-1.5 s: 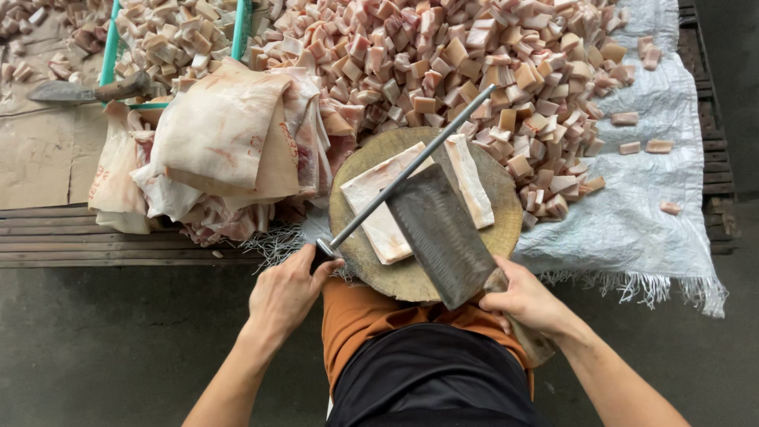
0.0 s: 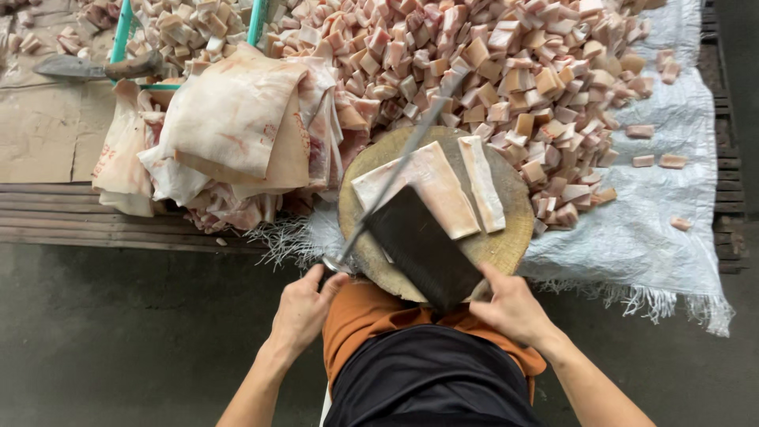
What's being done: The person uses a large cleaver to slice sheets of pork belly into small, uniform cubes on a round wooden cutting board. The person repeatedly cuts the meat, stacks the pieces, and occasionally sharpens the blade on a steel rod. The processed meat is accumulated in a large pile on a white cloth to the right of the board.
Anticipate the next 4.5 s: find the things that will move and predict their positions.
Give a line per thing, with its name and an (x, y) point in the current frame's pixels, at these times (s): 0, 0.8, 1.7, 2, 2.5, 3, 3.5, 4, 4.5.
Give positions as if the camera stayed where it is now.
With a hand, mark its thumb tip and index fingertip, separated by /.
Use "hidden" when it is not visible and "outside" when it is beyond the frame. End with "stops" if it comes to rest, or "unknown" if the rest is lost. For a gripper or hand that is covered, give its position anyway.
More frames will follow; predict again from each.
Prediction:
large steel cleaver: (423, 249) (497, 199) (469, 185) (470, 184) (448, 174) (442, 191) (434, 124) (456, 204) (456, 205)
black-handled sharpening steel: (391, 178) (107, 201) (151, 197) stops
pork belly slab: (421, 190) (421, 190) (412, 206) (417, 208) (417, 224) (418, 234) (428, 229) (420, 215) (425, 222)
left hand: (344, 275)/(331, 274) (180, 229)/(163, 237) (418, 165)/(414, 153) (411, 176)/(414, 156) (415, 183)/(410, 163) (418, 193)/(413, 177) (425, 207)/(423, 187) (401, 193)/(413, 182) (400, 219)/(416, 206)
right hand: (474, 302)/(472, 270) (498, 276)/(530, 229) (483, 255)/(499, 234) (479, 249)/(494, 230) (465, 237)/(478, 226) (456, 247)/(473, 235) (450, 186)/(463, 184) (477, 277)/(491, 263) (479, 270)/(493, 256)

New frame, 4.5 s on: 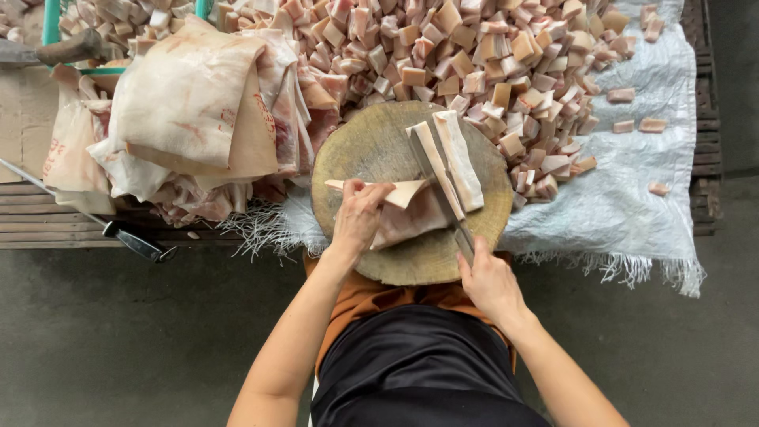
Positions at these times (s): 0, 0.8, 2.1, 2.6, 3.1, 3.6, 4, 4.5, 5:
large steel cleaver: (434, 184) (435, 149) (375, 87) (422, 197) (417, 196) (430, 172) (412, 79) (394, 172) (376, 111)
pork belly slab: (401, 210) (386, 193) (396, 200) (384, 224) (382, 231) (390, 205) (385, 196) (392, 208) (389, 195)
pork belly strip: (438, 168) (438, 168) (438, 168) (438, 168) (438, 168) (440, 167) (420, 164) stops
left hand: (376, 203)/(392, 187) (378, 155)/(369, 135) (386, 171)/(386, 161) (372, 220)/(381, 198) (365, 233)/(375, 211) (380, 168)/(380, 161) (315, 139)/(301, 116) (378, 174)/(372, 161) (364, 161)/(363, 149)
right hand: (463, 252)/(477, 236) (459, 240)/(473, 222) (404, 154)/(418, 145) (461, 274)/(472, 253) (450, 267)/(466, 256) (458, 249)/(471, 234) (456, 215)/(466, 198) (427, 239)/(444, 224) (413, 179)/(425, 156)

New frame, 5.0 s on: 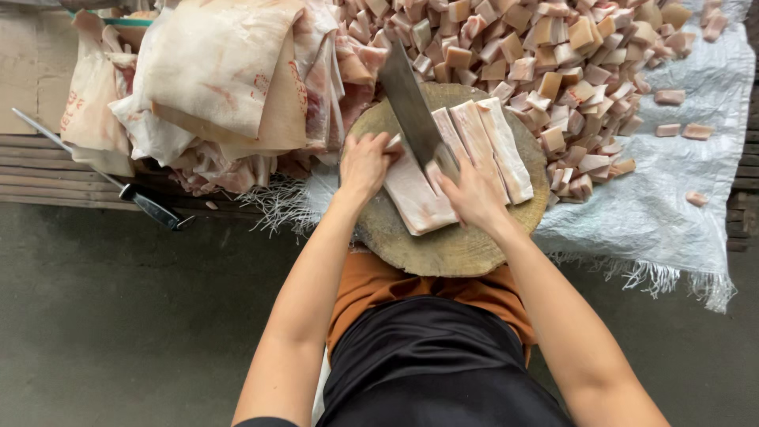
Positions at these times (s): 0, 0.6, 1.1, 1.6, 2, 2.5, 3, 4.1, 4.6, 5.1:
large steel cleaver: (408, 104) (433, 195) (428, 169) (438, 141) (418, 178) (398, 85) (442, 208) (465, 162) (520, 181) (435, 205)
pork belly slab: (415, 193) (415, 223) (424, 268) (429, 204) (429, 204) (433, 209) (419, 220) (416, 222) (417, 196) (334, 177)
pork belly strip: (505, 151) (505, 151) (505, 151) (530, 155) (530, 157) (530, 157) (530, 157) (530, 157) (517, 152) (413, 162)
pork belly strip: (479, 148) (479, 148) (479, 148) (507, 160) (506, 161) (506, 161) (506, 161) (506, 161) (502, 156) (413, 172)
pork belly strip: (451, 140) (451, 140) (451, 140) (483, 164) (483, 165) (483, 165) (483, 165) (483, 165) (478, 160) (400, 177)
pork belly strip: hidden (437, 181) (431, 161) (424, 138) (454, 168) (454, 168) (454, 168) (454, 168) (454, 168) (381, 174)
pork belly strip: hidden hidden hidden hidden hidden hidden (439, 194) (439, 194) (444, 187) (365, 187)
left hand: (388, 155)/(389, 142) (386, 216)/(398, 197) (385, 255)/(411, 233) (374, 144)/(366, 115) (392, 167)/(386, 145) (416, 173)/(403, 158) (396, 195)/(400, 184) (388, 196)/(398, 166) (416, 178)/(393, 147) (335, 160)/(314, 141)
right hand: (440, 178)/(453, 155) (467, 267)/(480, 257) (460, 245)/(474, 235) (469, 235)/(482, 224) (436, 247)/(453, 234) (420, 161)/(441, 143) (468, 291)/(480, 272) (494, 255)/(505, 238) (541, 289)/(550, 278) (464, 291)/(474, 264)

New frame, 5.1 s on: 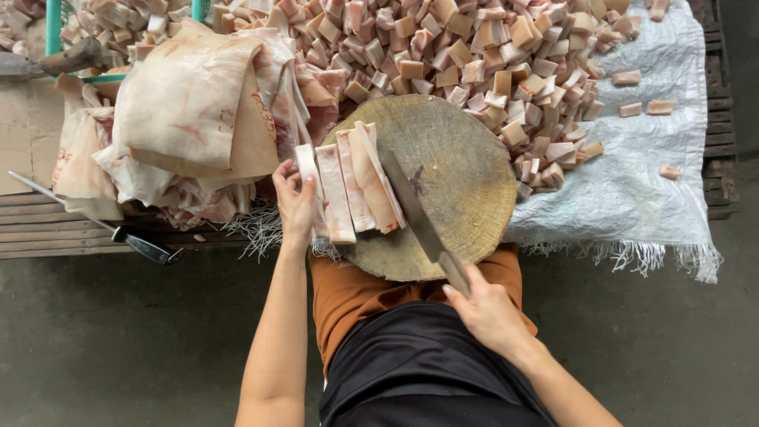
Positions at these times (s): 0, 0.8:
large steel cleaver: (410, 205) (501, 201)
pork belly slab: (311, 190) (328, 193)
pork belly strip: (384, 166) (465, 146)
pork belly strip: (379, 176) (427, 197)
pork belly strip: (370, 181) (399, 161)
pork belly strip: (353, 181) (367, 160)
pork belly strip: (334, 195) (348, 175)
left hand: (311, 173)/(291, 158) (447, 191)/(420, 186)
right hand: (446, 286)/(455, 259) (510, 283)/(518, 284)

